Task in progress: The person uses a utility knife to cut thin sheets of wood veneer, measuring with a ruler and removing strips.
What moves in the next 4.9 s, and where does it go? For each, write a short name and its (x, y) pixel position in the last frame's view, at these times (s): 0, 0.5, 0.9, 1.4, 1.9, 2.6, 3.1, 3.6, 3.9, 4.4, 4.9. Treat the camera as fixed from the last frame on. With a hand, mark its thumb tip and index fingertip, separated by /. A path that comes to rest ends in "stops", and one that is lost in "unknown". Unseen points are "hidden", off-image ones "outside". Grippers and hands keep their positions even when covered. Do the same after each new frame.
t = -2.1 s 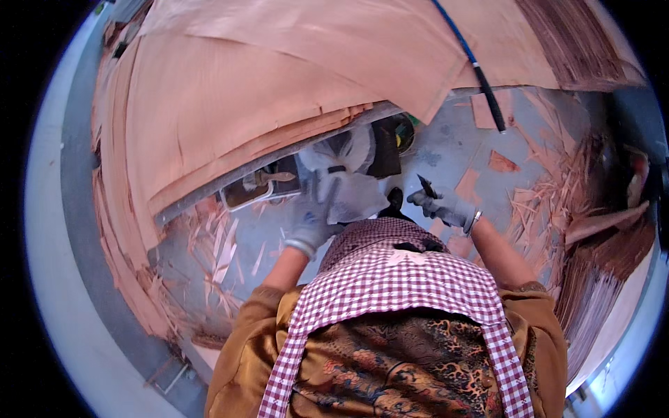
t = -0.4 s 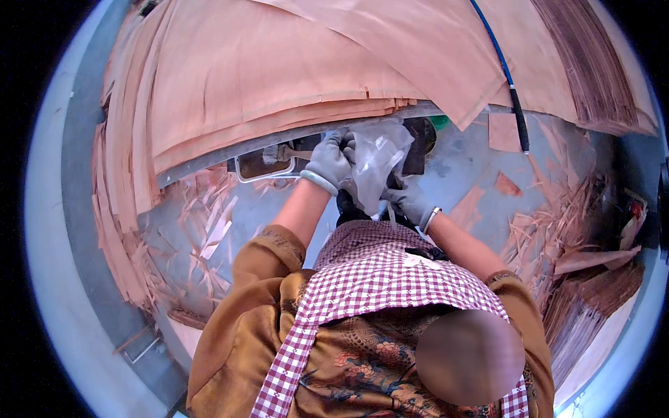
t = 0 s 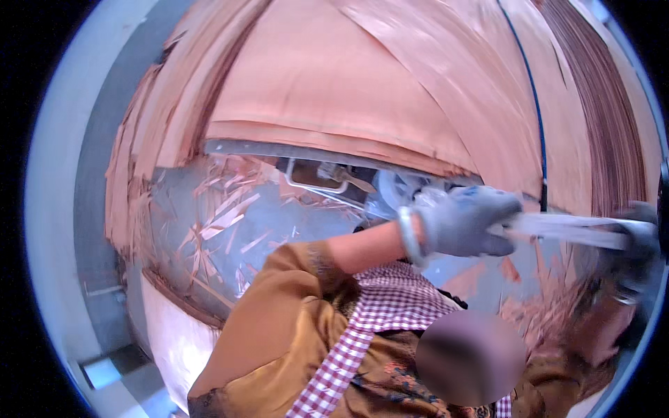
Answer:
black utility knife: (408, 222) (382, 205) (362, 192) (350, 189) (353, 193) (332, 129) (315, 88) (317, 99) (320, 104) (321, 106) (352, 81)
white paper tape strip: (565, 227) (447, 206) (340, 199) (332, 195) (193, 275) (315, 139) (307, 106) (315, 117) (318, 117) (318, 122) (353, 111)
translucent plastic bag: (431, 204) (381, 231) stops
left hand: (504, 252)/(510, 221) (389, 242)/(388, 243) (328, 211)/(330, 206) (326, 169)/(326, 157) (151, 324)/(152, 329) (288, 135)/(286, 138) (259, 124)/(257, 116) (288, 130)/(283, 111) (288, 130)/(283, 113) (297, 132)/(291, 114) (298, 126)/(296, 109)
right hand: (593, 243)/(586, 242) (557, 203)/(549, 192) (371, 200)/(358, 189) (350, 194)/(350, 188) (354, 204)/(354, 194) (325, 139)/(323, 135) (302, 98)/(304, 99) (312, 113)/(313, 112) (316, 113)/(319, 111) (317, 119)/(318, 118) (338, 91)/(341, 93)

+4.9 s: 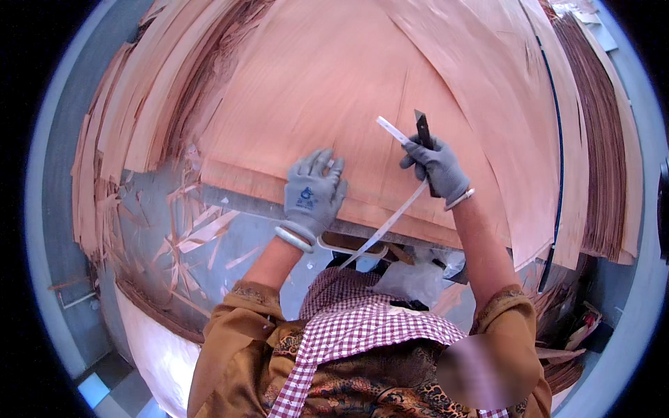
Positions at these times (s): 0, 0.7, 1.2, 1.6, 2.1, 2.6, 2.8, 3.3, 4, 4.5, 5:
black utility knife: (424, 138) (436, 220) (546, 349) (580, 324) (601, 289) (618, 178) (603, 138) (572, 116) (566, 84) (571, 70) (571, 59)
white paper tape strip: (421, 180) (430, 246) (533, 332) (571, 326) (593, 288) (614, 180) (600, 143) (575, 124) (568, 88) (572, 81) (569, 59)
long blue and silver pole: (551, 78) (551, 78) (551, 78) (551, 78) (551, 78) (551, 78) (551, 78) (551, 78) (551, 78) (551, 78) (531, 36)
left hand: (347, 185)/(343, 159) (381, 154)/(389, 127) (522, 288)/(532, 277) (565, 256)/(569, 247) (563, 211)/(566, 191) (576, 194)/(573, 181) (580, 158)/(579, 145) (575, 133)/(571, 122) (569, 96)/(565, 84) (552, 79)/(551, 75) (549, 86)/(548, 85)
right hand: (406, 148)/(405, 149) (430, 235)/(426, 231) (550, 343)/(550, 335) (576, 324)/(576, 320) (600, 285)/(599, 283) (616, 180)/(614, 173) (602, 143)/(599, 140) (574, 123)/(573, 122) (569, 89)/(568, 89) (569, 68)/(566, 69) (568, 58)/(569, 60)

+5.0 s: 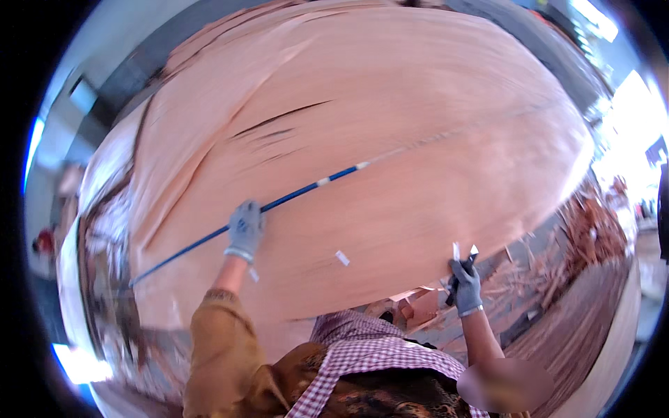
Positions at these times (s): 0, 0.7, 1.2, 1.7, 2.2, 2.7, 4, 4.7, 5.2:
black utility knife: (464, 272) (439, 269) (453, 253) (435, 270) (456, 221) (459, 212) (381, 223) (412, 187) (410, 237)
white paper tape strip: (454, 266) (427, 264) (438, 251) (418, 264) (435, 245) (448, 249) (430, 230) stops
long blue and silver pole: (355, 168) (326, 172) (346, 180) (292, 192) (257, 172) (151, 280) stops
loose wood veneer sheet: (199, 120) (199, 120) (199, 120) (199, 120) (199, 120) (199, 120) (286, 204) (283, 173) (283, 212)
left hand: (260, 216)/(255, 210) (219, 226)/(220, 224) (258, 244)/(256, 240) (242, 250)/(237, 249) (208, 227)/(203, 208) (195, 197)/(181, 179) (198, 303)/(195, 295) (185, 210)/(188, 207) (182, 255)/(192, 252)
right hand: (454, 264)/(454, 268) (430, 268)/(426, 269) (441, 259)/(439, 253) (424, 267)/(424, 263) (447, 216)/(446, 214) (448, 217)/(453, 219) (383, 191)/(376, 195) (413, 157)/(412, 161) (406, 214)/(407, 213)

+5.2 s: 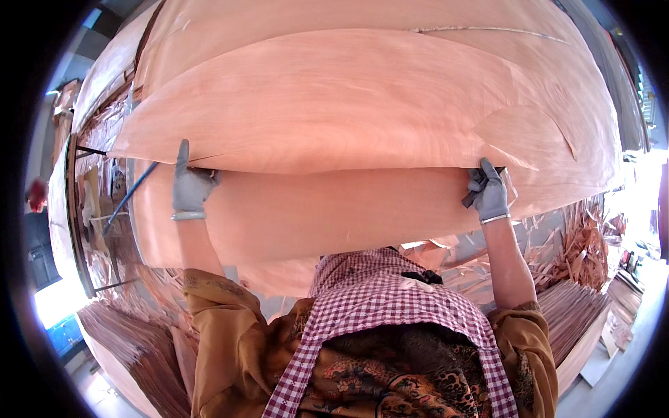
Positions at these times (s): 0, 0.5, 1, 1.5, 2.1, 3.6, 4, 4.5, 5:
black utility knife: (479, 188) (486, 181) (501, 223) (414, 158) (419, 151) (366, 174) (450, 139) (368, 84) (312, 94)
loose wood veneer sheet: (340, 110) (349, 107) (346, 113) (297, 111) (288, 86) (329, 117) stops
left hand: (185, 144)/(198, 141) (284, 136)/(271, 114) (287, 130)/(274, 106) (240, 171)/(237, 163) (195, 126)/(187, 118) (359, 135)/(353, 109) (370, 140)/(372, 117) stops
right hand: (484, 162)/(483, 161) (492, 151)/(493, 151) (494, 224)/(488, 223) (417, 173)/(407, 151) (413, 163)/(412, 150) (379, 186)/(378, 177) (469, 137)/(467, 136) (391, 90)/(392, 85) (334, 87)/(334, 88)

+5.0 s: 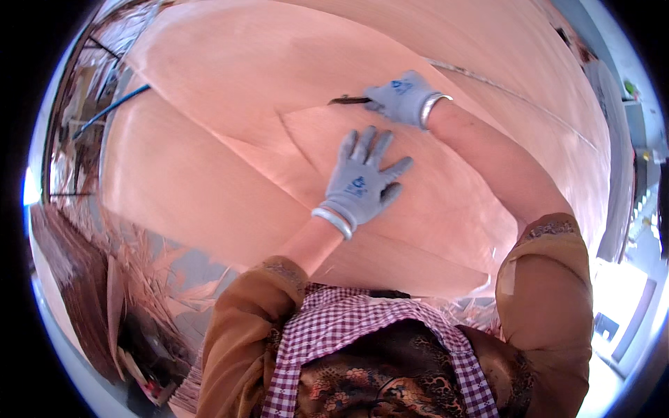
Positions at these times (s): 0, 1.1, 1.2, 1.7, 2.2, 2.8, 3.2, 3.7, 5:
black utility knife: (353, 100) (491, 250) (520, 212) (461, 202) (445, 200) (437, 198) (432, 196) (498, 271) (353, 224)
white paper tape strip: (488, 277) (488, 277) (488, 277) (488, 277) (488, 277) (488, 277) (488, 277) (479, 281) (333, 231)
loose wood veneer sheet: (340, 120) (412, 96) (417, 98) (394, 79) (374, 75) (454, 16) (495, 83) stops
left hand: (398, 184)/(409, 160) (388, 179)/(401, 152) (387, 179)/(401, 152) (398, 188)/(410, 157) (267, 180)/(288, 120) unknown
right hand: (381, 107)/(380, 106) (491, 258)/(498, 246) (522, 215)/(526, 212) (447, 209)/(444, 207) (429, 205)/(433, 195) (422, 205)/(421, 202) (421, 202)/(420, 199) (488, 269)/(487, 276) (339, 244)/(338, 233)

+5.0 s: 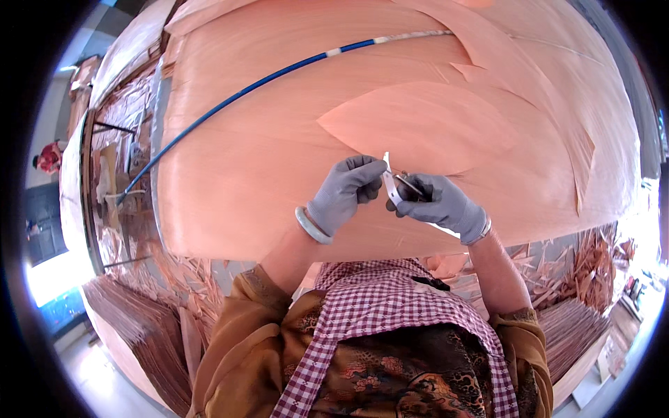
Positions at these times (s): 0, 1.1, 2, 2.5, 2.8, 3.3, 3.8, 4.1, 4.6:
black utility knife: (410, 187) (363, 127) (372, 130) (377, 136) (370, 142) (366, 138) (333, 178) (412, 165) (405, 195)
white paper tape strip: (395, 195) (354, 159) (350, 155) (339, 149) (337, 158) (350, 156) (333, 166) (407, 194) (407, 231)
left hand: (375, 163)/(381, 179) (301, 125)/(305, 116) (321, 139)/(320, 103) (293, 133)/(304, 141) (309, 126)/(315, 137) (319, 119)/(314, 112) (327, 162)/(341, 138) (350, 174)/(360, 147) (387, 194)/(399, 172)
right hand: (404, 207)/(400, 200) (352, 144)/(349, 141) (358, 145)/(360, 148) (353, 159)/(354, 151) (355, 167)/(353, 153) (357, 161)/(356, 150) (325, 192)/(332, 196) (398, 187)/(400, 183) (407, 203)/(410, 207)

